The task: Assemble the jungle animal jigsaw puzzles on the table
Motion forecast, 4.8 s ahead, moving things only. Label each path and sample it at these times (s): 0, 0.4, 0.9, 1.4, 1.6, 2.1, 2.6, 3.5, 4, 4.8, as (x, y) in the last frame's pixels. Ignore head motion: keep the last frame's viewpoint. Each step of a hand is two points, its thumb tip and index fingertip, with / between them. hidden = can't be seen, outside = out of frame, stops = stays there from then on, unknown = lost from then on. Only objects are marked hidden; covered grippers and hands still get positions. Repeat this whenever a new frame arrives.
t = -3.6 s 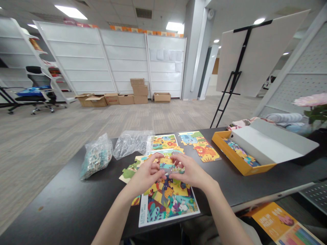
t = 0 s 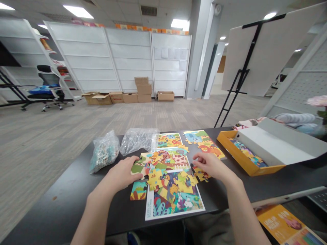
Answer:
green and cream puzzle piece: (137, 167) (130, 163) (130, 170) (126, 171) (125, 171) (121, 172) stops
cream, teal and pink striped puzzle piece: (145, 171) (145, 171) (140, 170) (139, 170) (142, 167) (164, 167) (171, 164) (175, 162) (183, 162) (185, 160)
empty clear plastic bag: (139, 140) (139, 140) (139, 140) (139, 140) (139, 140) (139, 140) (139, 140) (139, 140) (139, 140) (135, 128)
left hand: (140, 172)/(139, 161) (131, 167)/(132, 154) (135, 176)/(141, 163) (139, 173)/(141, 166) (141, 167)/(143, 164) (165, 167)/(166, 159) (171, 161)/(171, 158) (175, 165)/(174, 157) (174, 171)/(173, 158) (140, 146)/(134, 133)
right hand: (193, 162)/(194, 162) (194, 162)/(194, 163) (193, 162)/(192, 163) (193, 162)/(193, 163) (193, 162)/(193, 163) (178, 166)/(177, 168) (180, 164)/(180, 169) (178, 164)/(177, 160) (185, 155)/(187, 156) (187, 154)/(187, 154)

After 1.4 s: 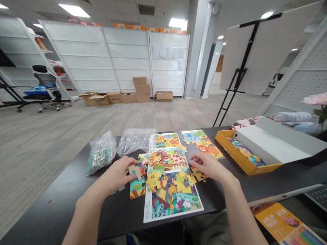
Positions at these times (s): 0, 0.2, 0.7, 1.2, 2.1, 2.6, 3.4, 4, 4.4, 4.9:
cream, teal and pink striped puzzle piece: (136, 171) (139, 168) (161, 168) (168, 164) (172, 163) (180, 162) (182, 161) (177, 161) (172, 160) (170, 160)
empty clear plastic bag: (136, 140) (136, 140) (136, 140) (136, 140) (136, 140) (136, 140) (132, 129) (90, 144) (94, 141) (77, 144)
left hand: (136, 174)/(138, 167) (138, 169)/(141, 165) (162, 168)/(164, 160) (168, 161)/(169, 158) (172, 166)/(171, 158) (172, 172)/(170, 158) (137, 146)/(131, 133) (107, 165)/(98, 151) (104, 160)/(102, 152) (81, 159)/(74, 149)
right hand: (191, 162)/(191, 163) (191, 163)/(191, 163) (176, 167)/(175, 169) (178, 164)/(177, 169) (175, 164)/(175, 161) (183, 155)/(185, 156) (185, 154)/(185, 155) (181, 154)/(182, 155) (176, 153)/(176, 154) (175, 152)/(175, 153)

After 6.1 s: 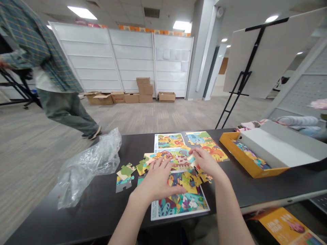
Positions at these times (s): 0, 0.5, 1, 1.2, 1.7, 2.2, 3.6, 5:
cream, teal and pink striped puzzle piece: (192, 160) (197, 158) (187, 139) (182, 135) stops
illustrated puzzle reference sheet: (174, 171) (171, 171) (165, 172) stops
left hand: (186, 193)/(177, 165) (185, 200)/(176, 163) (178, 202)/(170, 163) (177, 203)/(170, 164) (176, 190)/(169, 164) (175, 179)/(169, 165) (174, 180)/(168, 167) (173, 178)/(168, 165)
right hand: (194, 151)/(190, 155) (199, 149)/(197, 153) (190, 134)/(191, 135) (184, 131)/(185, 132) (185, 131)/(185, 131) (185, 133)/(185, 133) (185, 134)/(185, 134) (186, 132)/(186, 131)

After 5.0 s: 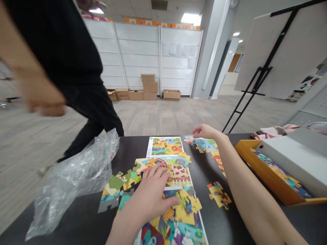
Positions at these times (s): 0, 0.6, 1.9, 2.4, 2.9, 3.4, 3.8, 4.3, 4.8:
yellow puzzle piece with brown animal: (219, 195) (219, 195) (219, 195) (219, 195) (219, 195) (219, 195) (219, 194) (218, 191) (191, 179)
yellow puzzle piece with gray-blue patch: (183, 160) (183, 160) (184, 161) (180, 167) (187, 168) (188, 174) stops
left hand: (179, 201)/(173, 180) (167, 181)/(169, 177) (166, 179)/(167, 175) (163, 176)/(165, 174) (151, 173)/(151, 169) (154, 173)/(155, 170) (158, 175)/(159, 172) (165, 180)/(166, 175) (182, 181)/(182, 179)
right hand: (194, 137)/(193, 135) (201, 151)/(199, 152) (186, 168)/(184, 156) (184, 173)/(181, 161) (190, 172)/(189, 165) (210, 173)/(208, 167) (213, 195)/(220, 183) (213, 186)/(217, 178) (196, 174)/(199, 169)

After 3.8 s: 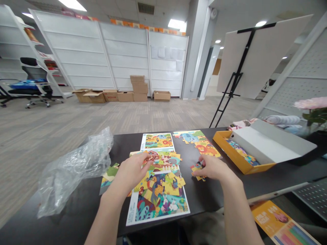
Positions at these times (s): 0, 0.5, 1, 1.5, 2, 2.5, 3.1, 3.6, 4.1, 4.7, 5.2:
yellow puzzle piece with brown animal: (199, 171) (197, 168) (176, 159) (173, 160) (169, 156) (170, 157) (181, 133) (182, 140) stops
left hand: (150, 160)/(151, 159) (156, 163)/(157, 161) (169, 161)/(169, 161) (167, 160)/(166, 160) (163, 157)/(162, 157) (162, 156)/(163, 157) (157, 155)/(157, 153) (158, 157)/(159, 156) stops
right hand: (194, 172)/(200, 164) (193, 165)/(196, 160) (178, 155)/(182, 152) (178, 157)/(178, 153) (173, 161)/(172, 150) (168, 165)/(166, 149) (181, 136)/(182, 128) (179, 144)/(179, 140) stops

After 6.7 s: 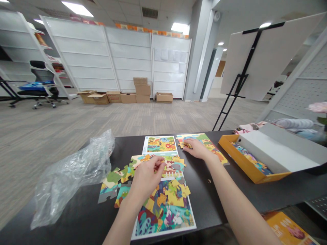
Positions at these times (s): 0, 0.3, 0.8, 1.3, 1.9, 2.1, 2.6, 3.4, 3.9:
left hand: (163, 164)/(164, 162) (163, 164)/(164, 163) (163, 164)/(165, 163) (163, 164)/(164, 162) (163, 164)/(164, 162) (163, 164)/(164, 162) (163, 163)/(164, 162) (156, 170)/(158, 169) (143, 163)/(146, 160)
right hand: (184, 148)/(183, 145) (184, 148)/(182, 144) (184, 149)/(183, 142) (184, 148)/(183, 143) (185, 148)/(184, 143) (185, 148)/(184, 144) (189, 148)/(184, 143) (202, 149)/(199, 147) (191, 162)/(189, 162)

